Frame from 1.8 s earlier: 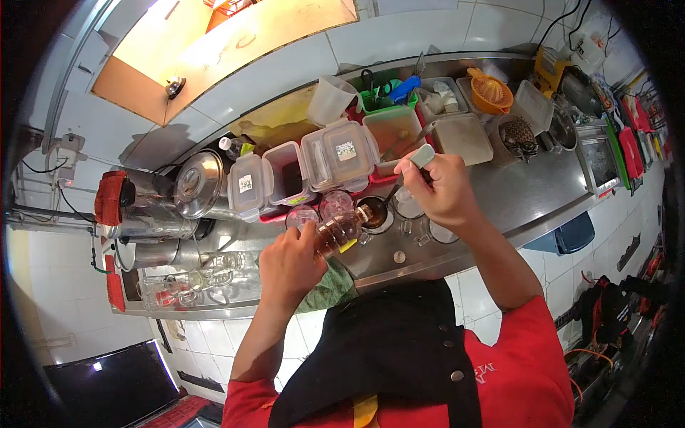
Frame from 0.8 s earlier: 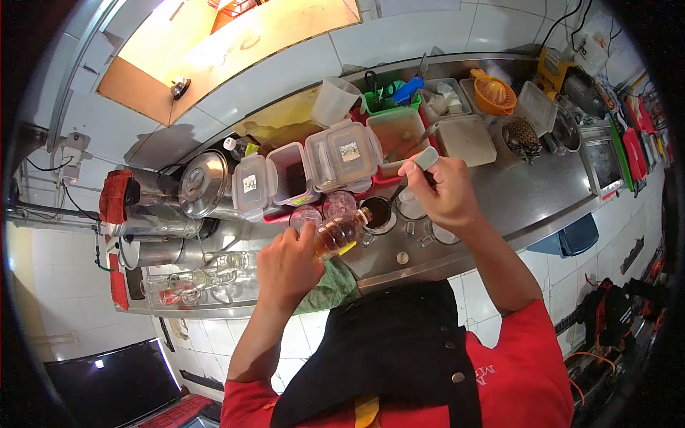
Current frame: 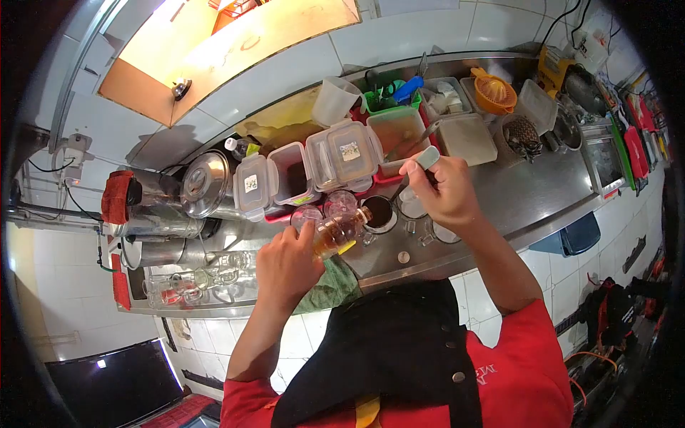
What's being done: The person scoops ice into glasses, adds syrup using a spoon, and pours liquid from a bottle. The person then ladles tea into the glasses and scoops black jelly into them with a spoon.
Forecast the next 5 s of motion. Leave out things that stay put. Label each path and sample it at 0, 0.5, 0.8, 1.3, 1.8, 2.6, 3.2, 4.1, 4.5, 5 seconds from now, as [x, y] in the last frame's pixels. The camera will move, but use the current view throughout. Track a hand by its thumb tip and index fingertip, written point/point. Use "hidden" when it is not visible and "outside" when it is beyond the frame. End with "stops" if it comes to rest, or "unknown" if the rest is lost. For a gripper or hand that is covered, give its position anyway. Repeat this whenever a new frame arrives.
clear plastic syrup bottle with yellow label: [336, 233] [335, 234] [335, 235] [335, 234] [337, 234] [334, 230] [325, 252] [317, 255] [310, 261] [312, 267]
steel ladle with grey handle tip: [395, 195] [395, 195] [394, 196] [395, 196] [396, 194] [396, 195] [394, 201] [392, 235] [388, 239] [393, 234]
left hand: [315, 259]/[307, 228] [314, 259]/[306, 227] [313, 259]/[306, 227] [312, 260]/[305, 230] [318, 258]/[309, 231] [332, 256]/[317, 227] [339, 272]/[318, 250] [332, 276]/[314, 254] [329, 278]/[312, 254] [336, 278]/[319, 255]
right hand: [409, 165]/[406, 171] [409, 165]/[407, 171] [408, 165]/[405, 171] [408, 165]/[405, 171] [409, 165]/[406, 171] [411, 171]/[407, 175] [404, 198]/[405, 192] [403, 279]/[394, 271] [408, 295]/[394, 289] [410, 295]/[396, 284]

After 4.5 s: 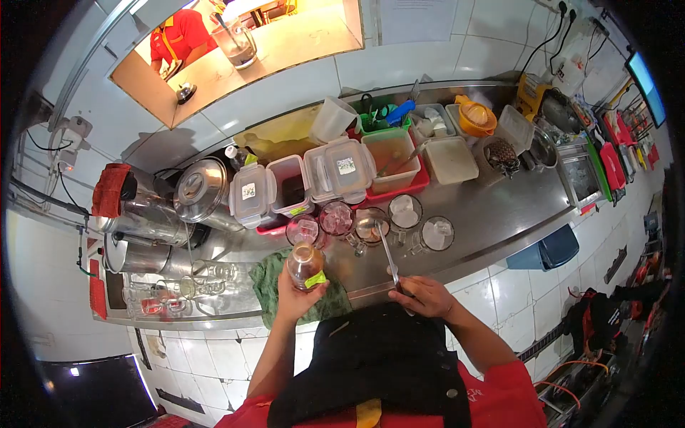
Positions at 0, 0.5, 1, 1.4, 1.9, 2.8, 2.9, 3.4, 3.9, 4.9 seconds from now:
clear plastic syrup bottle with yellow label: [306, 266] [309, 272] [317, 275] [313, 274] [306, 278] [311, 279] [311, 280] [316, 277] [322, 285] [321, 292]
steel ladle with grey handle tip: [383, 244] [386, 241] [387, 240] [386, 250] [377, 244] [374, 247] [374, 248] [365, 246] stops
glass mug of plain ice: [405, 212] [405, 212] [405, 212] [405, 212] [405, 212] [405, 212] [405, 212] [405, 212] [405, 212] [404, 197]
glass mug of plain ice: [436, 233] [436, 233] [436, 233] [436, 233] [436, 233] [436, 233] [436, 233] [436, 233] [436, 233] [437, 212]
left hand: [325, 283]/[308, 260] [332, 283]/[316, 260] [341, 285]/[317, 260] [337, 284]/[315, 261] [328, 287]/[306, 263] [336, 288]/[312, 265] [335, 289]/[312, 262] [342, 284]/[321, 263] [344, 286]/[322, 268] [340, 295]/[319, 277]
right hand: [402, 298]/[390, 291] [403, 301]/[390, 289] [403, 298]/[393, 285] [397, 295]/[384, 286] [379, 293]/[368, 281] [382, 283]/[378, 277] [381, 282]/[378, 276] [374, 283]/[373, 273] [415, 244]/[444, 215] [396, 236]/[412, 228]

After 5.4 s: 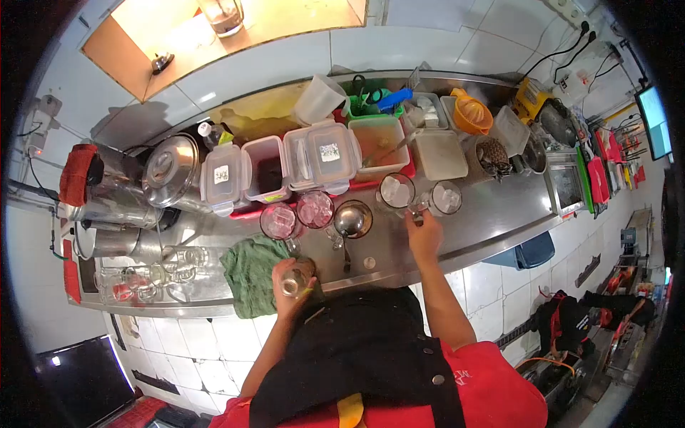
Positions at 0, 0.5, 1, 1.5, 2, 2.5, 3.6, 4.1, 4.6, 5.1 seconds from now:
clear plastic syrup bottle with yellow label: [296, 278] [269, 279] [271, 245] [320, 283] [346, 294] [332, 281] [275, 120] stops
small white bottle cap: [369, 262] [369, 262] [363, 264] [377, 263] [370, 285] [370, 275] [278, 106] stops
green cleaning cloth: [255, 275] [255, 275] [255, 275] [255, 275] [255, 275] [255, 275] [244, 275] [297, 317] [409, 244] [403, 226]
left hand: [315, 280]/[292, 263] [283, 279]/[261, 268] [288, 268]/[246, 232] [318, 302]/[304, 271] [326, 310]/[324, 275] [280, 318]/[295, 271] [238, 260]/[225, 248] [295, 330]/[297, 322] [396, 249]/[404, 222] [380, 194]/[415, 183]
right hand: [406, 214]/[418, 211] [374, 273]/[383, 264] [344, 288]/[346, 265] [370, 271]/[371, 261] [358, 296]/[352, 277] [340, 295]/[314, 281] [227, 134]/[245, 115] [312, 332]/[294, 298] [404, 228]/[413, 221] [404, 222]/[414, 212]

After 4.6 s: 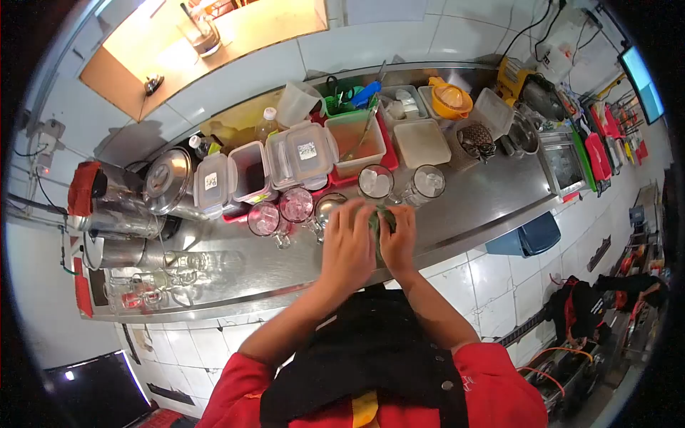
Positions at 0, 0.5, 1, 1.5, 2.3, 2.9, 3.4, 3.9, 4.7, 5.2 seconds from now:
glass mug of plain ice: [376, 183] [374, 185] [373, 188] [380, 190] [387, 185] [381, 190] [382, 202] stops
glass mug of plain ice: [427, 183] [427, 183] [427, 183] [427, 183] [427, 183] [426, 177] [425, 177] [422, 177] [443, 212] [421, 213]
green cleaning cloth: [382, 228] [380, 214] [377, 215] [376, 221] [380, 263] [394, 271] [275, 288] hidden hidden hidden
left hand: [369, 233]/[371, 206] [358, 186]/[392, 172] [359, 201]/[381, 168] [364, 203]/[379, 170] [379, 226]/[396, 180] [384, 283]/[392, 278] [272, 292]/[273, 285] [336, 284]/[333, 272] [417, 259]/[416, 227] [432, 243]/[417, 222]
right hand: [382, 215]/[390, 208] [384, 211]/[392, 199] [384, 212]/[391, 203] [395, 199]/[398, 193] [393, 230]/[395, 222] [403, 202]/[403, 194] [382, 230]/[392, 229] [414, 193]/[442, 162] [439, 234]/[459, 187] [425, 234]/[433, 180]

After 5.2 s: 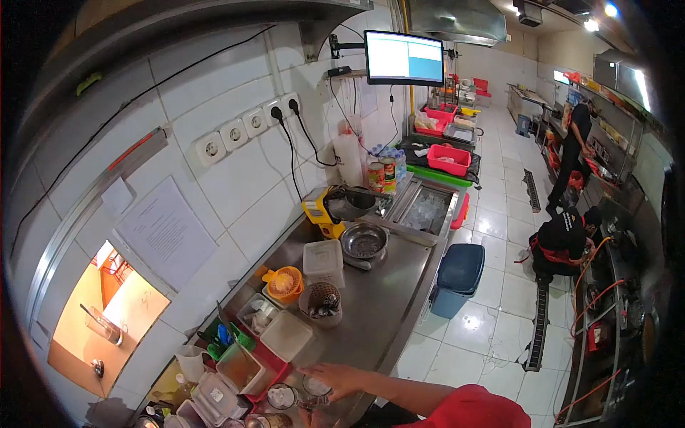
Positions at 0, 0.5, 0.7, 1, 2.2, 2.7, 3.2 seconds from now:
left hand: [335, 403]/[315, 396] [324, 404]/[314, 401] [322, 408]/[315, 405] [324, 416]/[314, 408] unknown
right hand: [330, 399]/[298, 366] [332, 392]/[326, 356] [346, 387]/[347, 360] [346, 384]/[347, 365] unknown

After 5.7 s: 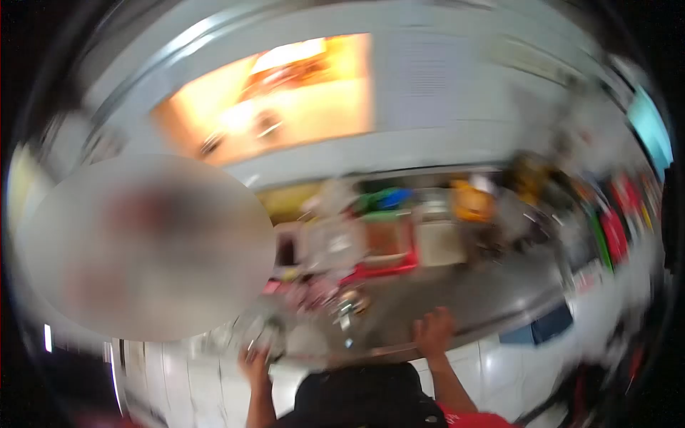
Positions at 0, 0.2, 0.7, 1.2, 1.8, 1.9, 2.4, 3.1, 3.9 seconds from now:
glass mug of plain ice: hidden [225, 349] [222, 360] [216, 339] [219, 318] [220, 316] [227, 297] [232, 288] [230, 289]
glass mug of plain ice: [264, 334] [250, 347] [246, 360] [242, 346] [243, 327] [244, 325] [250, 312] [253, 307] [252, 306]
small translucent container lid with sticker: [249, 253] [249, 253] [236, 262] [257, 221] [240, 253] stops
steel syrup ladle with pale handle tip: hidden hidden hidden hidden [249, 270] [248, 264] [250, 249] [250, 244] [208, 271]
left hand: [262, 350]/[252, 344] [264, 365]/[252, 372] [254, 376]/[248, 382] [244, 361]/[231, 367] [244, 343]/[230, 348] [244, 341]/[231, 346] [249, 329]/[238, 329] [249, 326]/[242, 320] [250, 325]/[246, 319]
right hand: [419, 324]/[429, 317] [410, 330]/[419, 323] [249, 295]/[241, 275] [271, 242]/[257, 228] [247, 274]/[255, 265] [242, 266]/[249, 259] [246, 242]/[255, 244] [253, 219]/[258, 225] [213, 266]/[215, 265]

